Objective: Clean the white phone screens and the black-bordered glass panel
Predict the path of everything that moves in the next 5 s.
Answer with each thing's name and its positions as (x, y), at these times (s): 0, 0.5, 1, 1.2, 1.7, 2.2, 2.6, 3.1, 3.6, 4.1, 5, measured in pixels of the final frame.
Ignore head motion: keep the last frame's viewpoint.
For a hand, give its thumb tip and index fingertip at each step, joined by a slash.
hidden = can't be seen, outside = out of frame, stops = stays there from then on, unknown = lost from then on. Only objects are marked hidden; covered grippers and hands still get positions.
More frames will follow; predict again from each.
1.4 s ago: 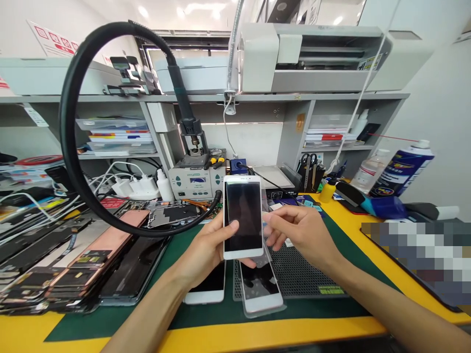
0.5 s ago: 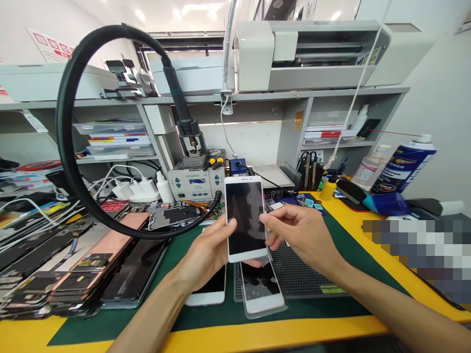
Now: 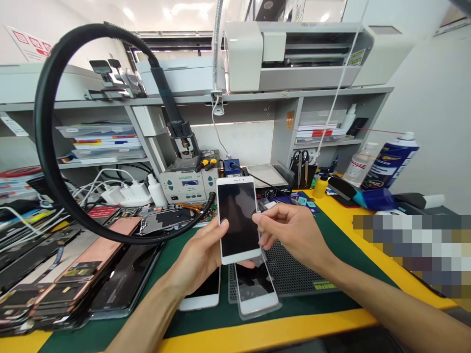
left hand: (231, 222)/(246, 213) (230, 219)/(247, 214) (229, 219)/(245, 212) (230, 219)/(244, 212) (230, 220)/(237, 201) (229, 219)/(242, 206) (229, 219)/(243, 209) (230, 221)/(246, 213) (230, 222)/(246, 218) (231, 225)/(247, 215) (231, 227)/(243, 215)

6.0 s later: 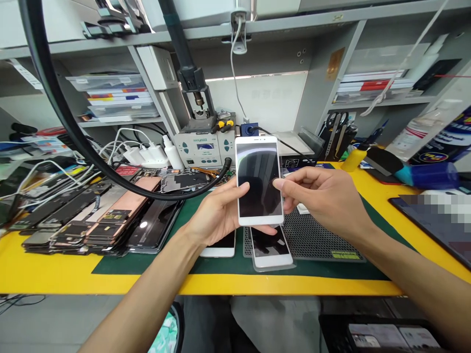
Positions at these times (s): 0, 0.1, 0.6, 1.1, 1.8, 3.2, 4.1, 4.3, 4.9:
left hand: (251, 186)/(265, 173) (250, 186)/(265, 173) (250, 184)/(266, 174) (248, 186)/(258, 164) (249, 186)/(257, 162) (252, 186)/(265, 172) (250, 186)/(263, 177) (250, 186)/(264, 177) (250, 186)/(263, 170)

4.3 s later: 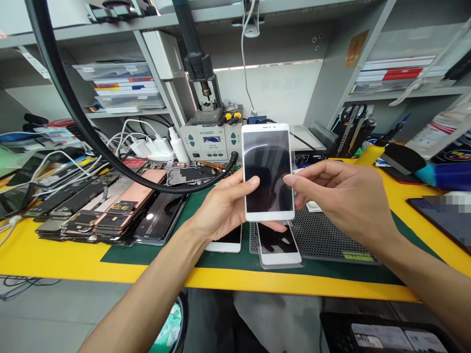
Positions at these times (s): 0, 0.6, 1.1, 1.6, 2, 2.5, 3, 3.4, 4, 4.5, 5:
white smartphone: (267, 172) (269, 172) (269, 171) (268, 170) (269, 170) (271, 172) (273, 172) (253, 160) (246, 159) (253, 165) (269, 174)
left hand: (261, 180)/(276, 171) (261, 180)/(275, 164) (261, 178)/(275, 163) (260, 177)/(277, 167) (258, 178)/(275, 166) (263, 178)/(281, 167) (267, 178)/(287, 169) (248, 162)/(257, 150) (243, 159)/(248, 151) (250, 165)/(257, 156) (256, 169)/(280, 163)
right hand: (286, 177)/(294, 186) (289, 179)/(296, 186) (290, 177)/(299, 184) (288, 175)/(295, 186) (290, 177)/(298, 185) (293, 169)/(300, 187) (297, 170)/(296, 181) (284, 178)/(284, 187) (279, 190)/(265, 179) (285, 184)/(272, 170) (292, 171)/(292, 185)

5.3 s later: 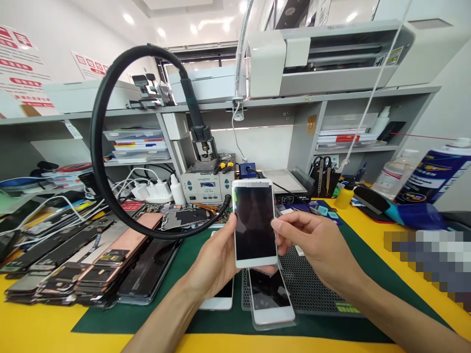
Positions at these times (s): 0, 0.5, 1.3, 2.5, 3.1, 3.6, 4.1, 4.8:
left hand: (236, 215)/(268, 217) (236, 215)/(266, 214) (238, 216)/(265, 215) (240, 215)/(267, 216) (239, 213)/(262, 209) (239, 214)/(265, 212) stops

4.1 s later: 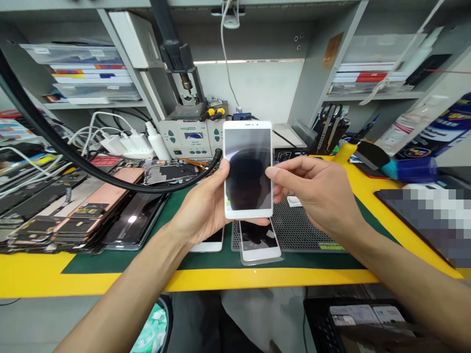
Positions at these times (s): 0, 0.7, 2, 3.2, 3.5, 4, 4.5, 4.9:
white smartphone: (248, 170) (252, 169) (251, 170) (251, 169) (251, 169) (252, 172) (253, 173) (263, 185)
left hand: (231, 161)/(263, 162) (234, 160)/(263, 160) (230, 162)/(263, 164) (233, 164)/(251, 152) (233, 163)/(251, 152) (234, 163)/(256, 158) (232, 162)/(265, 162) (243, 171)/(273, 181)
right hand: (270, 169)/(273, 175) (270, 169)/(276, 174) (271, 168)/(274, 177) (269, 172)/(277, 176) (267, 172)/(278, 176) (271, 168)/(272, 171) (284, 156)/(275, 177) (272, 180)/(262, 167)

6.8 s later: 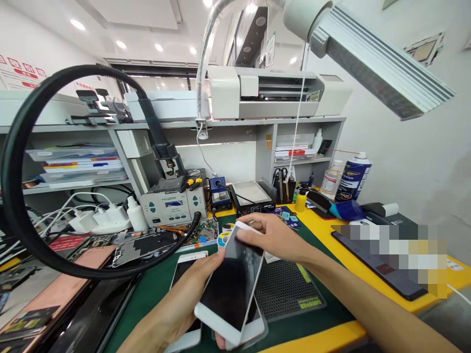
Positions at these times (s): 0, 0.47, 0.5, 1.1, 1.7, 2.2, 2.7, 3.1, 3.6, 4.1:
white smartphone: (233, 280) (235, 289) (234, 289) (223, 244) (221, 256) (224, 263) (231, 268) (242, 250) (238, 265) (239, 269)
left hand: (233, 252)/(246, 260) (232, 252)/(244, 264) (230, 251)/(244, 263) (214, 240)/(214, 230) (222, 250)/(223, 237) (225, 257)/(227, 239) (229, 263)/(232, 240) (242, 246)/(245, 227) (237, 263)/(243, 241) (238, 265)/(243, 242)
right hand: (238, 238)/(236, 232) (241, 221)/(241, 241) (240, 228)/(240, 241) (235, 233)/(240, 235) (221, 249)/(228, 262) (222, 255)/(236, 266) (225, 259)/(228, 255) (238, 237)/(238, 235) (236, 233)/(235, 245) (239, 222)/(239, 245)

